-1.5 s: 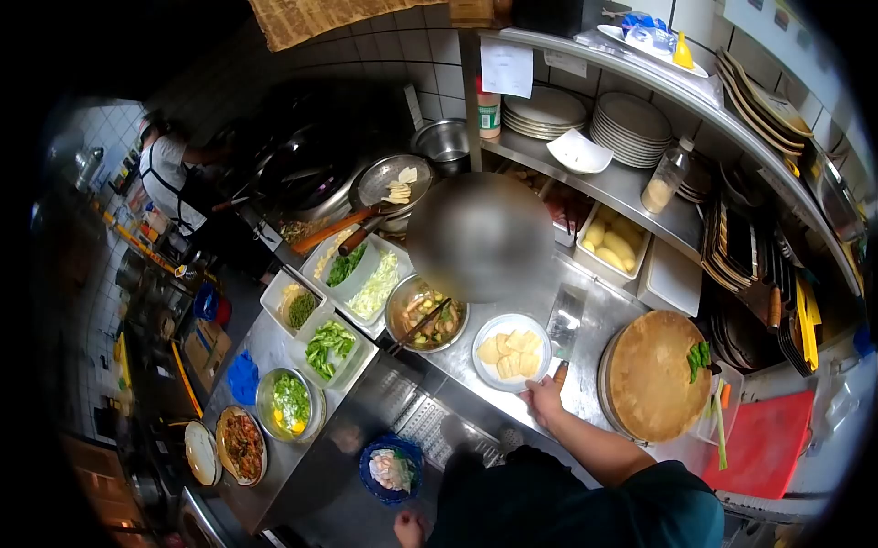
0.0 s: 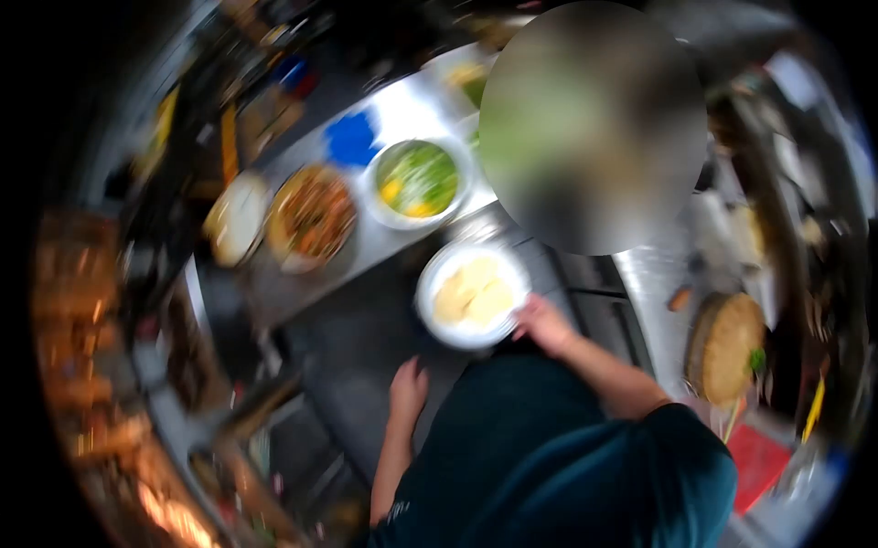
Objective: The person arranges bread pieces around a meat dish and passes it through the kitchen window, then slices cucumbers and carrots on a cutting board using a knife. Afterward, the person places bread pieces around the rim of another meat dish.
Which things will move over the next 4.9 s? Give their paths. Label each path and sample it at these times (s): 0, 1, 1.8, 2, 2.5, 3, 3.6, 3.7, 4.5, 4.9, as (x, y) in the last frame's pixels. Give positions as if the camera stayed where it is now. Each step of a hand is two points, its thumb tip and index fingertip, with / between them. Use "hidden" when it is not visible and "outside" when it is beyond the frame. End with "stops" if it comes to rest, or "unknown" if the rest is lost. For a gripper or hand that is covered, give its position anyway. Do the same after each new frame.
white round plate: (473, 293) (304, 310) (279, 289) stops
pale bread piece: hidden hidden (271, 275) (303, 224) (332, 175) hidden hidden hidden (334, 181) (334, 181)
pale bread piece: hidden hidden hidden (258, 291) (308, 184) hidden hidden hidden (312, 186) (312, 186)
pale bread piece: hidden hidden hidden hidden hidden hidden (286, 279) (287, 278) (363, 180) (345, 186)
pale bread piece: hidden hidden hidden hidden hidden hidden (273, 289) (274, 288) (287, 200) (296, 205)
left hand: (422, 373)/(417, 358) (288, 335)/(286, 325) (273, 307)/(266, 298) (250, 292)/(246, 286) (299, 181)/(300, 178) (266, 217)/(263, 209) (273, 293)/(264, 293) (275, 291)/(266, 290) (281, 200)/(280, 198) (257, 217)/(252, 212)
right hand: (511, 313)/(505, 307) (320, 303)/(328, 297) (275, 273)/(274, 269) (302, 215)/(305, 211) (332, 167)/(334, 165) (296, 199)/(289, 193) (279, 286)/(277, 282) (280, 287)/(277, 282) (346, 179)/(344, 174) (320, 190)/(323, 186)

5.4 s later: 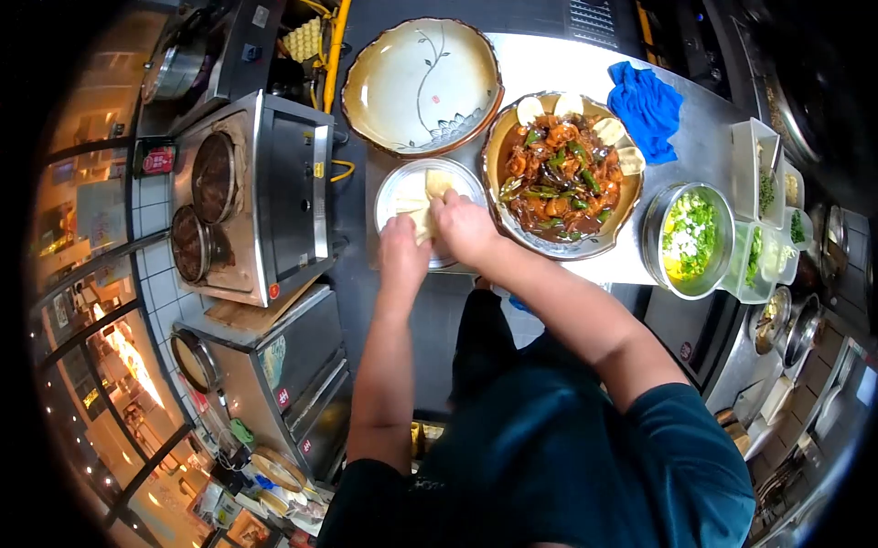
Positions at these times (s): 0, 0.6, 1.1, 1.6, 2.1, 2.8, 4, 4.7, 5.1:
pale bread piece: (439, 189) (565, 216) (624, 204) stops
pale bread piece: (418, 223) (477, 161) (499, 149) stops
pale bread piece: hidden hidden hidden (430, 190) (602, 234) (580, 225) stops
pale bread piece: hidden hidden hidden hidden hidden hidden (558, 245) (533, 236) (533, 236)
pale bread piece: hidden hidden hidden hidden hidden hidden (527, 229) (494, 216) (494, 216)
left hand: (428, 241)/(413, 225) (469, 163)/(464, 157) (447, 175)/(440, 175) (416, 213)/(417, 195) (477, 186)/(465, 179) (464, 286)/(456, 215) (520, 238)/(530, 228) (543, 245)/(533, 218) (537, 255)/(532, 224)
right hand: (445, 226)/(442, 210) (583, 229)/(576, 223) (601, 240)/(591, 220) (441, 203)/(436, 192) (610, 227)/(613, 225) (544, 254)/(558, 205) (557, 262)/(557, 253) (633, 226)/(616, 207) (633, 248)/(616, 215)

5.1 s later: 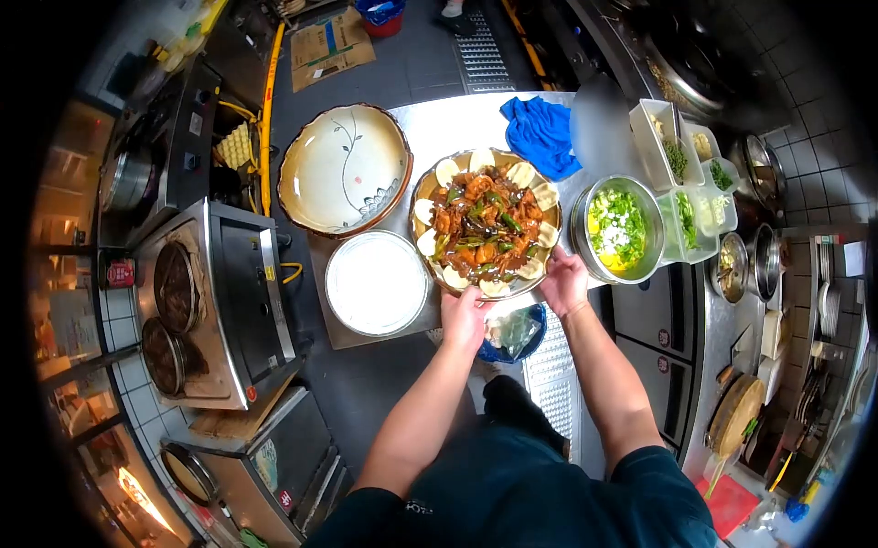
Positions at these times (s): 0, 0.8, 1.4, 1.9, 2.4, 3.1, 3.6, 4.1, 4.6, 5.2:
scalloped dish of braised meat: (486, 223) (373, 416) outside (189, 528) (136, 481) (124, 465) (114, 467) hidden hidden hidden
small red clip: hidden hidden (135, 509) (135, 509) (135, 509) (135, 509) (135, 509) (135, 508) (102, 443) hidden
left hand: (480, 291)/(469, 267) (405, 474)/(387, 448) outside (221, 547)/(215, 536) (158, 498)/(155, 489) (140, 479)/(138, 471) (128, 479)/(130, 472) (180, 534)/(182, 535) outside outside
right hand: (564, 256)/(541, 235) (502, 376)/(465, 375) (248, 528)/(250, 526) (174, 503)/(183, 504) (122, 451)/(130, 457) (112, 434)/(117, 439) (126, 434)/(130, 440) (133, 490)/(137, 498) (100, 419)/(101, 423) (170, 514)/(175, 516)

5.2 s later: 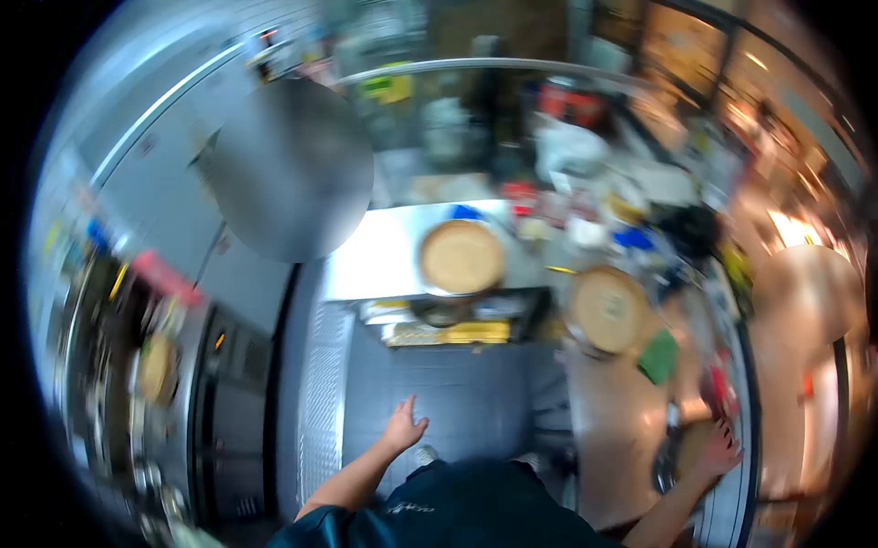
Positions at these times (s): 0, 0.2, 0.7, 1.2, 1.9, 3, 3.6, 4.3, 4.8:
plastic tub of cut green peppers: hidden outside outside outside outside (171, 430) (166, 431) (138, 405) (138, 405)
cleaver with wooden handle: hidden hidden (162, 435) (162, 435) (162, 435) (162, 435) (162, 435) (138, 417) (141, 369)
left hand: (426, 421)/(411, 395) (349, 437)/(333, 415) (280, 468)/(268, 465) (230, 453)/(230, 463) outside (171, 447)/(173, 449) (164, 443)/(162, 443) (146, 427)/(146, 429) (146, 388)/(139, 378)
right hand: (743, 447)/(743, 430) (585, 355)/(580, 352) (291, 325)/(304, 313) (191, 327)/(186, 317) (155, 399)/(148, 397) (140, 352)/(134, 348) (144, 353)/(141, 352) (146, 363)/(143, 364) (145, 362)/(142, 361)

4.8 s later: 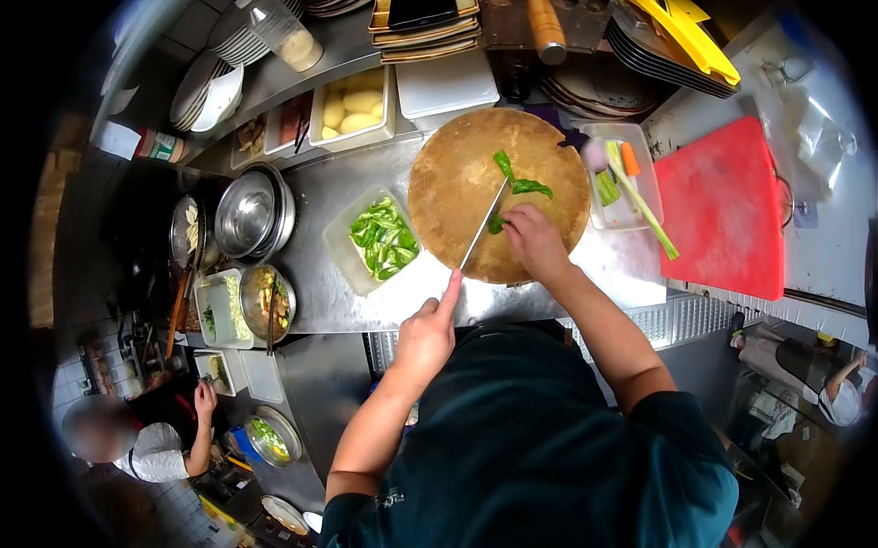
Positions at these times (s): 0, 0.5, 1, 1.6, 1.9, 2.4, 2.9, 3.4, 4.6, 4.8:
cleaver with wooden handle: (481, 227) (480, 248) (480, 247) (490, 234) (526, 226) (468, 237) (463, 246) (492, 243) (426, 240) (436, 233)
green pepper: (497, 223) (521, 225) (525, 224) (492, 215) (492, 215) (492, 215) (492, 215) (492, 215) (492, 215) hidden
green pepper: (531, 188) (531, 188) (531, 188) (525, 205) (519, 211) (513, 209) (511, 208) (511, 208) (511, 208) hidden
green pepper: (503, 166) (503, 166) (503, 166) (503, 166) (503, 166) (503, 166) (513, 152) (538, 222) hidden hidden
left hand: (444, 316)/(456, 274) (448, 320)/(452, 276) (449, 310)/(450, 269) (453, 315)/(465, 275) (465, 309)/(493, 265) (445, 306)/(437, 265) (440, 317)/(431, 275) (458, 309)/(461, 269) (433, 298)/(404, 270) (442, 291)/(415, 265)
right hand: (506, 228)/(505, 216) (536, 236)/(536, 232) (534, 231)/(534, 227) (549, 218)/(547, 212) (542, 224)/(540, 219) (532, 215)/(533, 211) (509, 157)/(512, 140) (546, 237)/(548, 219) (506, 223)/(523, 173) (478, 221)/(496, 171)

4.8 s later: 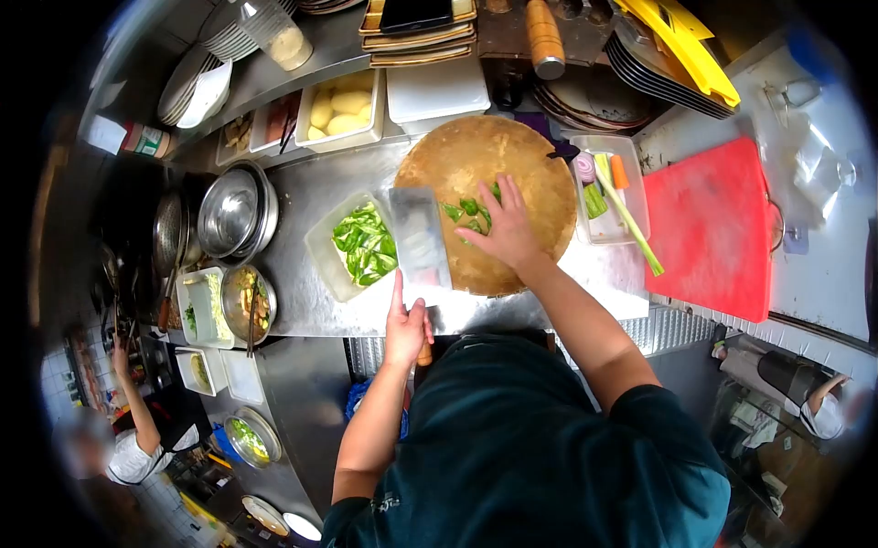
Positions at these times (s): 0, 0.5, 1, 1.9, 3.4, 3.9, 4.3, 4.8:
plastic tub of cut green peppers: (355, 244) (355, 244) (355, 244) (354, 264) (234, 382) stops
cleaver with wooden handle: (418, 241) (452, 232) (358, 221) (494, 178) (494, 178) (500, 174) stops
long green onion stalk: (628, 216) (628, 216) (628, 216) (628, 216) (628, 216) (622, 207) (661, 251) (651, 259)
left hand: (422, 302)/(396, 273) (443, 296)/(423, 262) (371, 324)/(344, 287) (332, 306)/(336, 312) (327, 355)/(308, 338) (499, 270)/(489, 241) (495, 260)/(492, 232) (498, 258)/(487, 221)
right hand: (461, 232)/(482, 182) (430, 222)/(437, 195) (400, 241)/(402, 197) (511, 298)/(513, 266) (553, 358)/(581, 342) (637, 256)/(643, 243) (646, 312)/(654, 300) (629, 294)/(651, 271)

